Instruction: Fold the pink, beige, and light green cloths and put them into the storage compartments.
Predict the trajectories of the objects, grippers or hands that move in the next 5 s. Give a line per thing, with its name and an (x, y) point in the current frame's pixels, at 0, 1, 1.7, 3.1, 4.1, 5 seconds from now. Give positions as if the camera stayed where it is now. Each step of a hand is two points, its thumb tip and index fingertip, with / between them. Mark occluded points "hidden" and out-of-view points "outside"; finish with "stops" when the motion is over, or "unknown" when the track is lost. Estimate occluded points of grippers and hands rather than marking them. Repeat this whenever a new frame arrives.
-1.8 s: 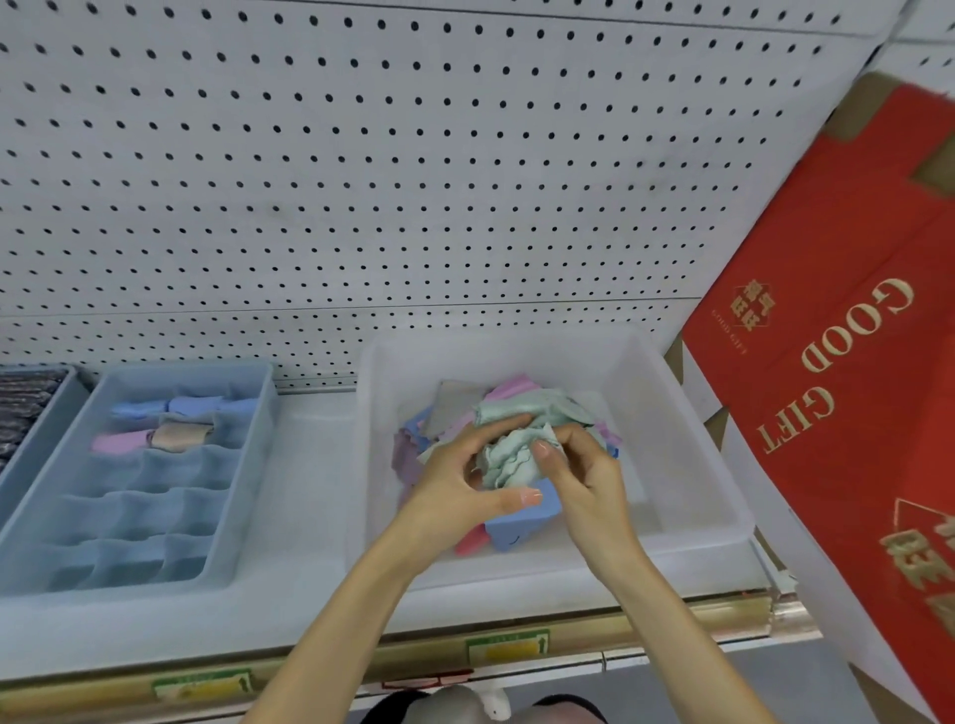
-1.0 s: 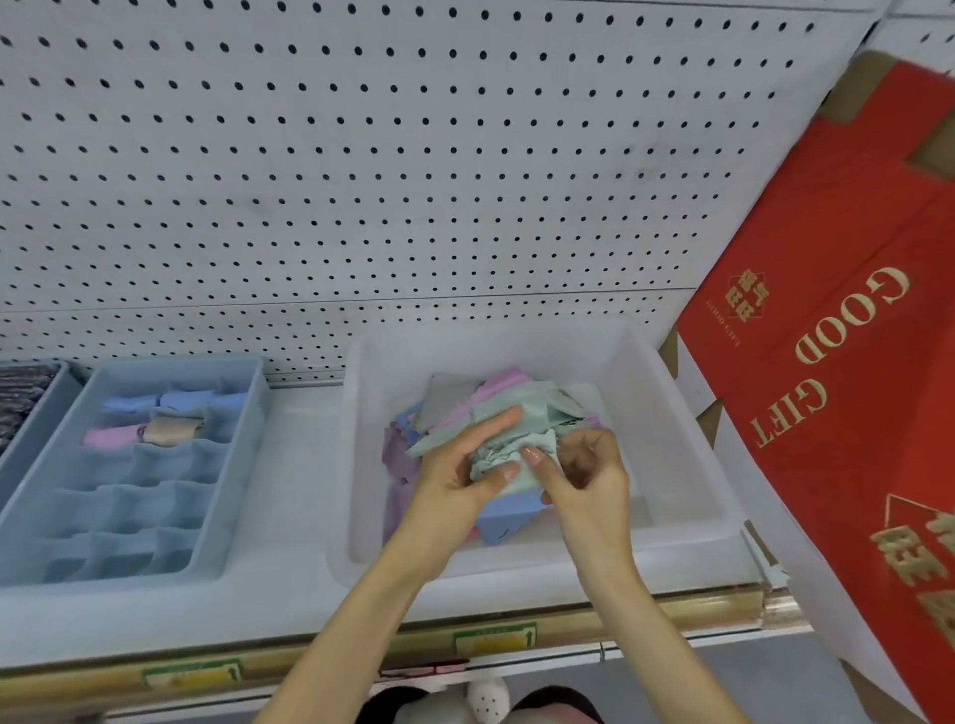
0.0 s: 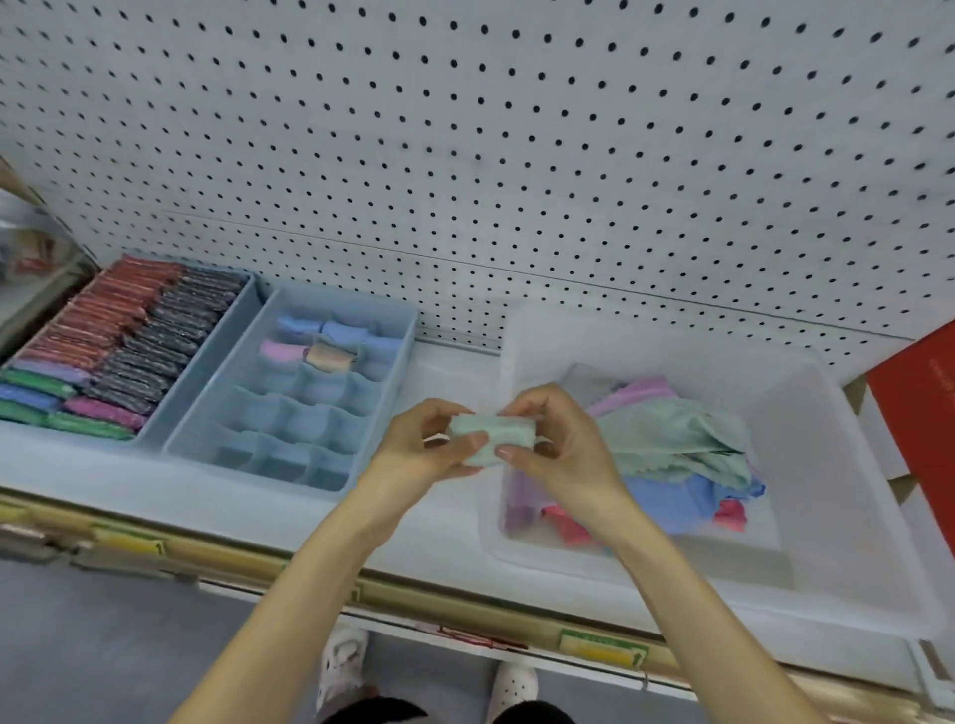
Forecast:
light green cloth: (492, 436) (346, 352) (347, 359) (389, 371) stops
light green cloth: (657, 430) (657, 430) (657, 430) (625, 407) (694, 466) (662, 426)
left hand: (481, 440)/(474, 423) (237, 357)/(256, 344) (237, 353)/(257, 340) (594, 436)/(557, 364) (765, 399)/(825, 365) (596, 372)/(605, 354)
right hand: (496, 453)/(506, 414) (389, 383)/(375, 365) (370, 359)/(371, 367) (672, 390)/(679, 404) (731, 425)/(689, 378) (783, 389)/(812, 390)

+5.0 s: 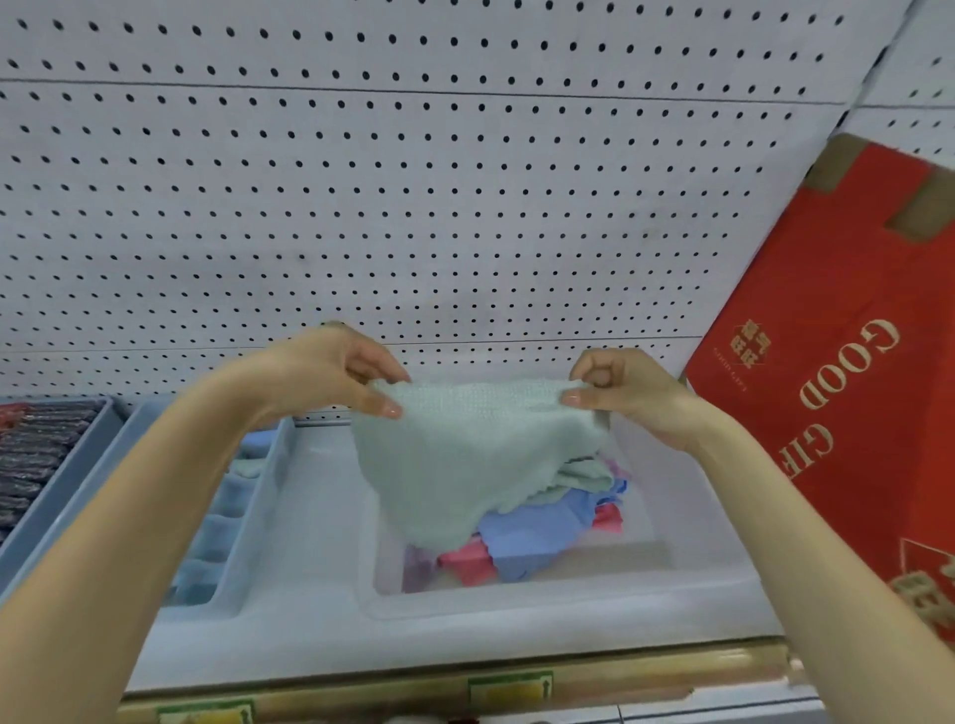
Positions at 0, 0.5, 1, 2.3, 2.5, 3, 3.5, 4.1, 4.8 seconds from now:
light green cloth: (470, 452) (481, 386) (480, 374) (471, 391) (475, 382) (484, 379) (466, 358) (550, 307) (583, 345)
left hand: (398, 419)/(404, 403) (414, 311)/(407, 315) (475, 267)/(489, 294) (475, 302)/(500, 280) (472, 298)/(498, 275) (474, 294)/(498, 289) (468, 263)/(490, 251) (457, 254)/(459, 261) (539, 357)/(515, 353)
right hand: (558, 399)/(577, 395) (609, 368)/(624, 370) (535, 297)/(531, 295) (498, 300)/(502, 295) (500, 296)/(506, 289) (542, 296)/(531, 272) (555, 336)/(553, 323) (558, 219)/(597, 210) (575, 223)/(610, 213)

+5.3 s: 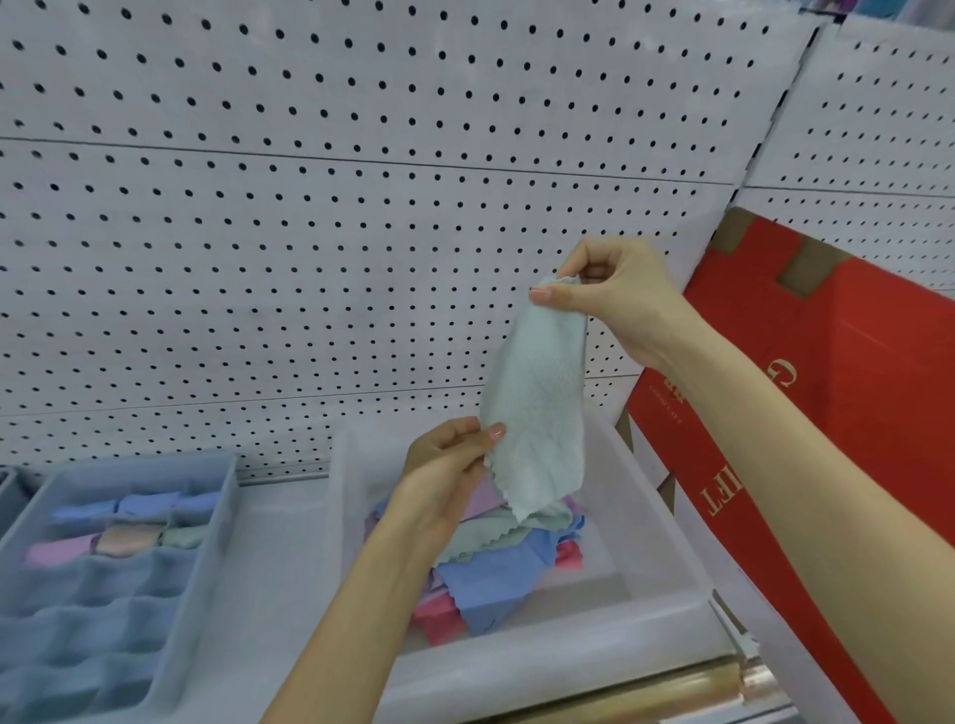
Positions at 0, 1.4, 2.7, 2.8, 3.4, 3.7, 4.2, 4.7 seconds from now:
light green cloth: (537, 400) (456, 499) (488, 494) (493, 483) (460, 401) (430, 421) (425, 447) (440, 458)
left hand: (502, 435)/(501, 428) (438, 460)/(436, 433) (422, 493)/(444, 460) (420, 490)/(448, 466) (401, 333)/(413, 327) (368, 361)/(374, 365) (354, 421)/(354, 430) (362, 445)/(346, 460)
right hand: (528, 297)/(557, 289) (476, 451)/(442, 460) (498, 458)/(492, 459) (508, 446)/(501, 448) (565, 467)/(533, 455) (536, 425)/(499, 439) (525, 453)/(517, 445) (540, 436)/(552, 451)

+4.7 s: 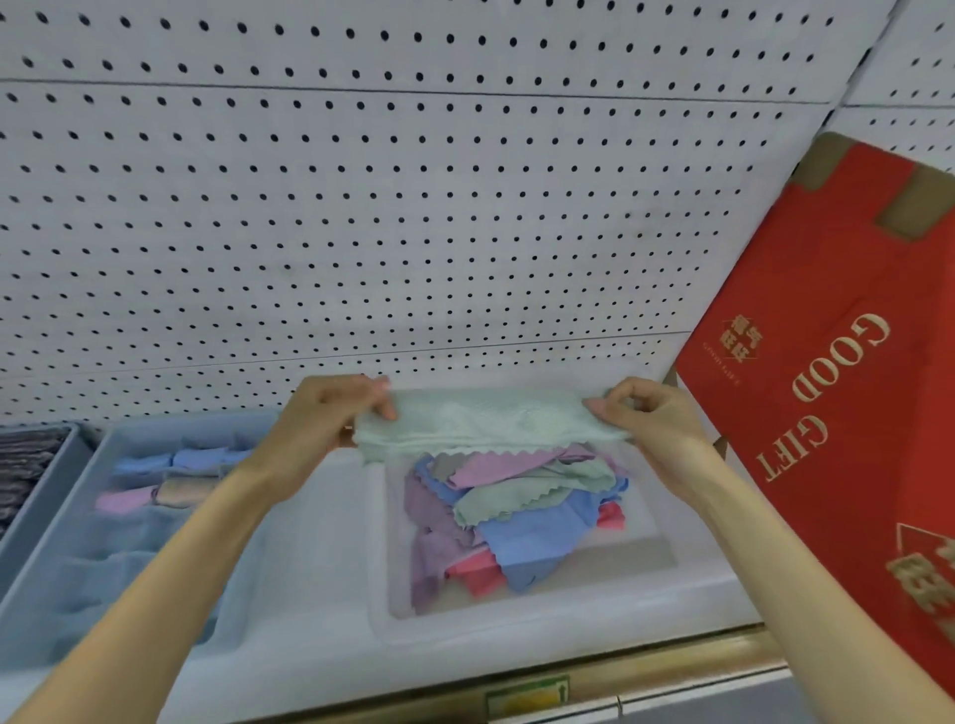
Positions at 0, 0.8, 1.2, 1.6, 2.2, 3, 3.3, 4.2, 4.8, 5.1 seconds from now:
light green cloth: (485, 421) (527, 378) (532, 374) (502, 453) (498, 457) (488, 444) (500, 459) (486, 535) (504, 501) (501, 504)
left hand: (405, 408)/(389, 422) (525, 465)/(551, 363) (564, 410)/(567, 396) (525, 404)/(535, 390) (492, 442)/(485, 404) (500, 432)/(501, 421) (488, 434)/(501, 449) (463, 531)/(463, 502) (496, 522)/(499, 514) (489, 511)/(477, 536)
right hand: (590, 398)/(603, 414) (514, 304)/(510, 292) (553, 259)/(558, 236) (550, 342)/(558, 319) (505, 445)/(505, 416) (500, 430)/(521, 408) (505, 464)/(537, 444) (510, 541)/(496, 530) (513, 510)/(509, 509) (494, 549)/(508, 515)

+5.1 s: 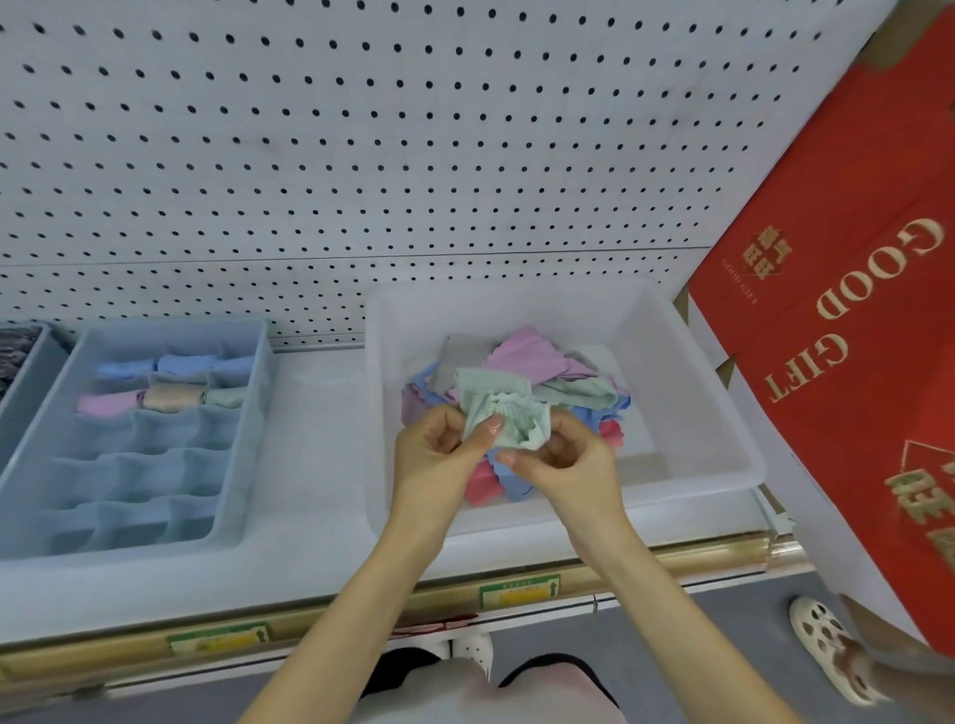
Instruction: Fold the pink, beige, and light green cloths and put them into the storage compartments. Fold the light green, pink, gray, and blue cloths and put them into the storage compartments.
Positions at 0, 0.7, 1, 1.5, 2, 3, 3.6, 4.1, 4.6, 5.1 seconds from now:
light green cloth: (506, 411) (505, 444) (469, 442) (251, 458) outside (84, 443) (89, 443) stops
pink cloth: (530, 358) (530, 358) (530, 358) (530, 358) (530, 358) (530, 358) (530, 358) (530, 358) (532, 356) (497, 374)
left hand: (493, 417)/(479, 441) (491, 452)/(499, 409) (445, 451)/(471, 418) (245, 447)/(239, 444) outside outside/(30, 443) (33, 424)/(85, 394) (446, 425)/(442, 383) (452, 426)/(433, 401) (438, 420)/(420, 385)
right hand: (497, 454)/(513, 421) (508, 459)/(493, 426) (479, 438)/(471, 422) (265, 464)/(283, 443) (4, 492)/outside (93, 440)/(109, 445) (221, 380)/(192, 372) (526, 448)/(527, 420) (491, 394)/(472, 371) (515, 373)/(517, 374)

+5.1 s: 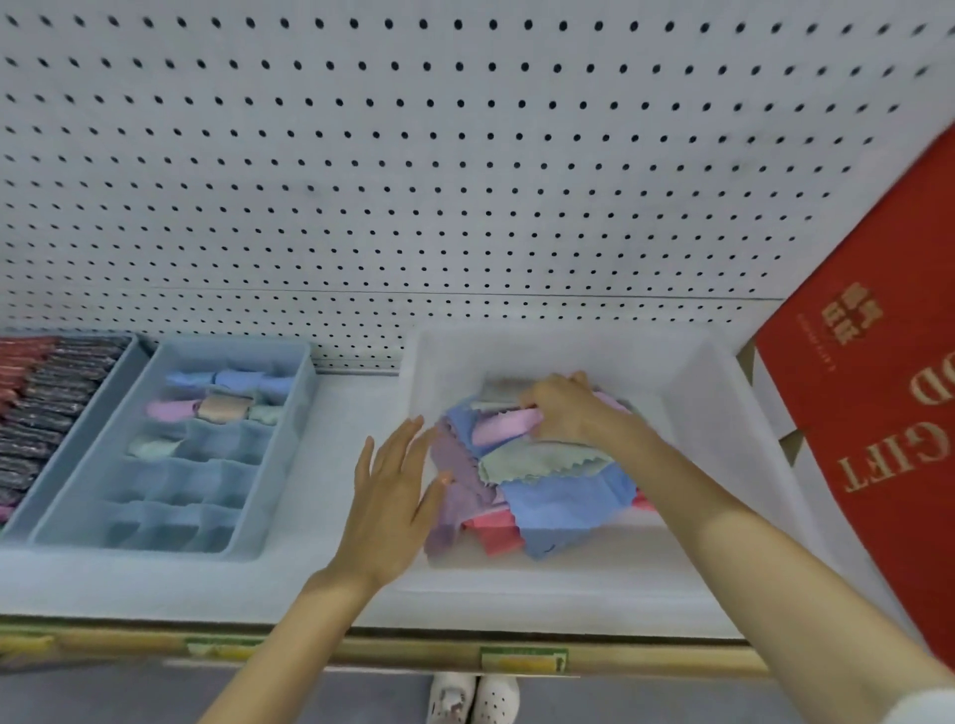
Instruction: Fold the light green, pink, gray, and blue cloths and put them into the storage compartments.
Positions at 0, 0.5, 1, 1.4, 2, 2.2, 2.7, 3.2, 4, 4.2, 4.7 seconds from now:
pink cloth: (522, 421) (542, 412) (530, 399) (594, 428) (538, 410) (528, 453) (527, 461) (520, 448) (520, 433) (528, 415) (552, 400)
left hand: (444, 472)/(436, 429) (526, 388)/(513, 384) (574, 324)/(578, 258) (508, 423)/(439, 410) (505, 391)/(524, 379) (508, 391)/(533, 364) (516, 402)/(526, 383) (526, 402)/(518, 362) (519, 375)/(526, 350) (501, 362)/(502, 350) (479, 315)/(489, 313)
right hand: (540, 423)/(540, 425) (578, 361)/(590, 354) (597, 306)/(572, 295) (688, 267)/(663, 287) (568, 390)/(559, 393) (549, 400)/(536, 391) (547, 422)/(541, 407) (543, 458)/(521, 387) (580, 380)/(589, 373) (594, 366)/(599, 355) (614, 320)/(631, 343)

